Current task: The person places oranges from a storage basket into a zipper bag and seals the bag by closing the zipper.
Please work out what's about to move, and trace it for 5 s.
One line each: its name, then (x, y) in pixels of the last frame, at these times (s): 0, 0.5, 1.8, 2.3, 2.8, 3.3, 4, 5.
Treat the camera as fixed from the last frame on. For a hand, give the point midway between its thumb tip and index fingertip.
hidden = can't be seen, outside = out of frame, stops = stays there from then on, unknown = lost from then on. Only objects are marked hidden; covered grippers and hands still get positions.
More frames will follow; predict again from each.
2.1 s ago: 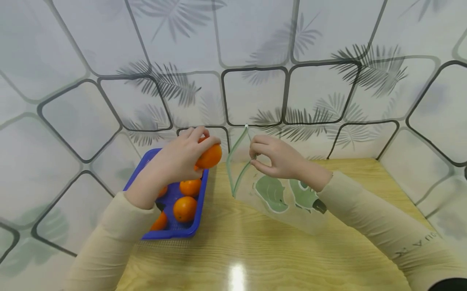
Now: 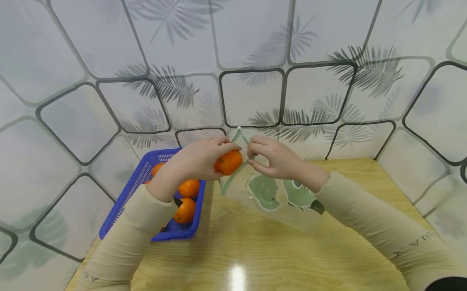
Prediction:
orange: (229, 162) (238, 180) (304, 198) stops
left hand: (230, 162) (229, 161) (210, 163) (203, 163) (195, 165) (190, 166) (189, 171) (192, 180)

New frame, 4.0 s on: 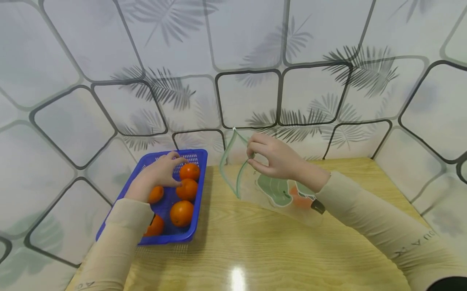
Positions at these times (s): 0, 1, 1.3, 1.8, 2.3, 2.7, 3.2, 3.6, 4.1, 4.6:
left hand: (186, 173) (189, 182) (190, 185) stops

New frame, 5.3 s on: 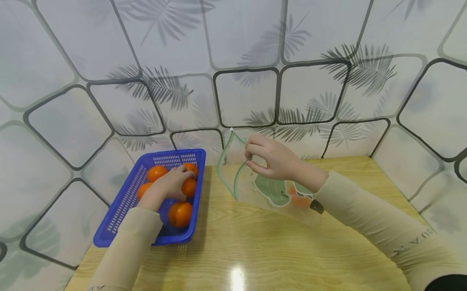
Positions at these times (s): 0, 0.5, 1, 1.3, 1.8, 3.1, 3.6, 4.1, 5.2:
orange: (188, 188) (187, 187) (187, 185) (187, 182) (187, 179) (198, 170) (201, 163) (209, 158) (226, 161)
left hand: (191, 187) (190, 186) (190, 184) (189, 181) (189, 179) (200, 170) (203, 163) (212, 158) (227, 161)

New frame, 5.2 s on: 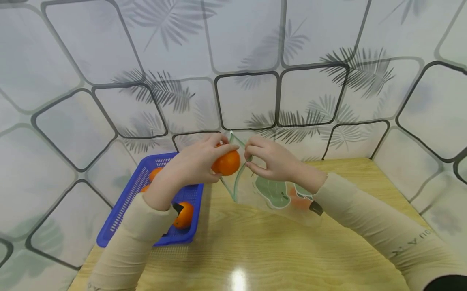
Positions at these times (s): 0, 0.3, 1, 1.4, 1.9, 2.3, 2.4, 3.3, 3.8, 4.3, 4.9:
orange: (227, 162) (227, 164) (226, 167) (227, 169) (227, 170) (227, 172) (234, 184) (284, 198) stops
left hand: (228, 162) (228, 164) (228, 167) (229, 169) (229, 170) (229, 170) (229, 170) (217, 169) (211, 169) (207, 168) (197, 169)

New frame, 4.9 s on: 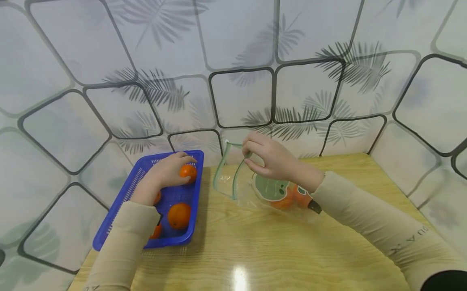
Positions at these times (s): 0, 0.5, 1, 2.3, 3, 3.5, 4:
orange: (188, 174) (188, 174) (188, 174) (187, 176) (187, 183) stops
left hand: (193, 169) (191, 170) (190, 172) (191, 176) (189, 182) stops

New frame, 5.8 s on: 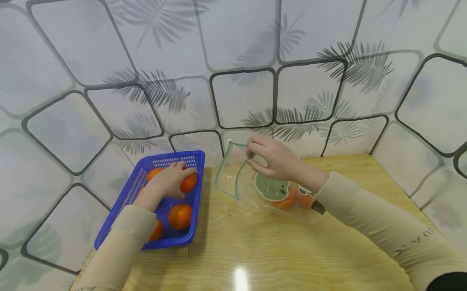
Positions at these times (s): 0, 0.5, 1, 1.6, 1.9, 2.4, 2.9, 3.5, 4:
orange: (188, 182) (189, 177) (194, 175) (207, 172) (210, 170) (218, 165) (225, 165) (229, 169) (264, 200)
left hand: (191, 184) (193, 179) (198, 178) (209, 176) (214, 174) (221, 168) (229, 168) (232, 169) (228, 169)

